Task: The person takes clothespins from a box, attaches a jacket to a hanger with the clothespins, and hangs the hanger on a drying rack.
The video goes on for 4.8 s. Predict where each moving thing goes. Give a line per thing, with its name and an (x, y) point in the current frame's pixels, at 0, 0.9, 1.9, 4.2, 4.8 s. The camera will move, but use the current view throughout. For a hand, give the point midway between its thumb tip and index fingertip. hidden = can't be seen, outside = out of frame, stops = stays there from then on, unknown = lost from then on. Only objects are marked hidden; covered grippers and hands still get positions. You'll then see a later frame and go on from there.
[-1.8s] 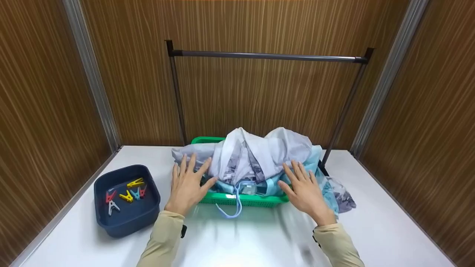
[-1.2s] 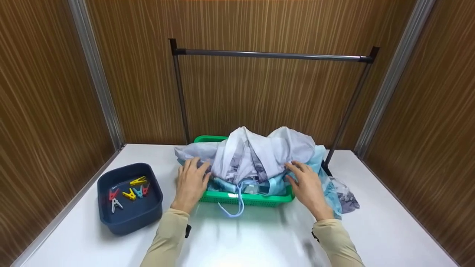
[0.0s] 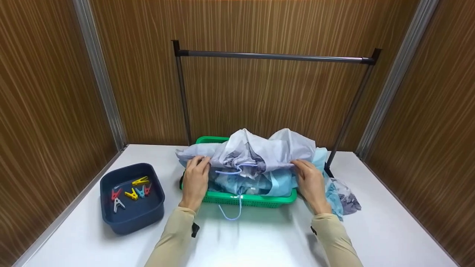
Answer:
red clothespin: (148, 190) (148, 190) hidden hidden (145, 177)
left hand: (215, 159) (215, 155) (176, 169) unknown

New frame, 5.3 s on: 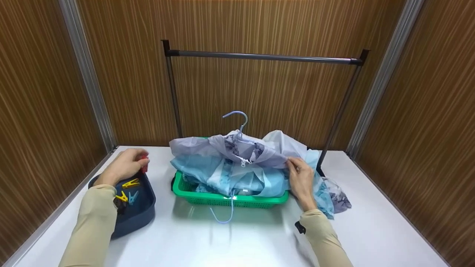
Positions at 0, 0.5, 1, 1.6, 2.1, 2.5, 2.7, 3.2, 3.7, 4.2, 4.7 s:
red clothespin: (144, 163) (174, 150) (198, 150) (234, 150) (262, 145) (275, 149) stops
left hand: (155, 156) (182, 146) (207, 150) (242, 152) (269, 147) (282, 148) (283, 150) (277, 150) (277, 147) (270, 147) (248, 159)

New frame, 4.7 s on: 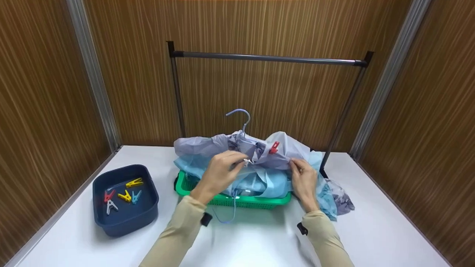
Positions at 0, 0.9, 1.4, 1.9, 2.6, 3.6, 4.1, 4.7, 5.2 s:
teal clothespin: (136, 197) (136, 197) (136, 197) (136, 197) hidden hidden hidden (143, 161) (153, 156)
left hand: (251, 159) (216, 172) (192, 168) (158, 169) (143, 194) (141, 192) (144, 178) (151, 156) (160, 151)

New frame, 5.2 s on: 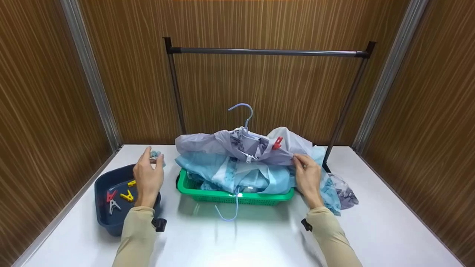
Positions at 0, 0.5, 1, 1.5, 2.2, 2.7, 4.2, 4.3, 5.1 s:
teal clothespin: (155, 155) (177, 150) (198, 145) (203, 135) (214, 133) (215, 133) (218, 124) (218, 124) hidden
left hand: (161, 149) (180, 145) (200, 140) (206, 132) (215, 126) (218, 128) (209, 132) (208, 135) unknown

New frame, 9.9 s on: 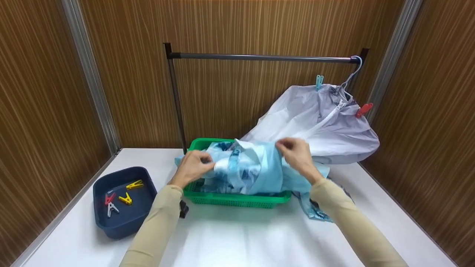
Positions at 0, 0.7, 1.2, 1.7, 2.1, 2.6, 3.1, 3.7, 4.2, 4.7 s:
light blue jacket on a hanger: (254, 168) (252, 157) (254, 155) (253, 154) (252, 156) (252, 158) stops
left hand: (219, 163) (218, 134) (222, 136) (218, 131) (215, 133) (217, 135) (217, 142) (191, 144) (168, 160) (146, 183)
right hand: (280, 143) (277, 126) (282, 122) (291, 120) (303, 141) (299, 144) (298, 150) (303, 149) stops

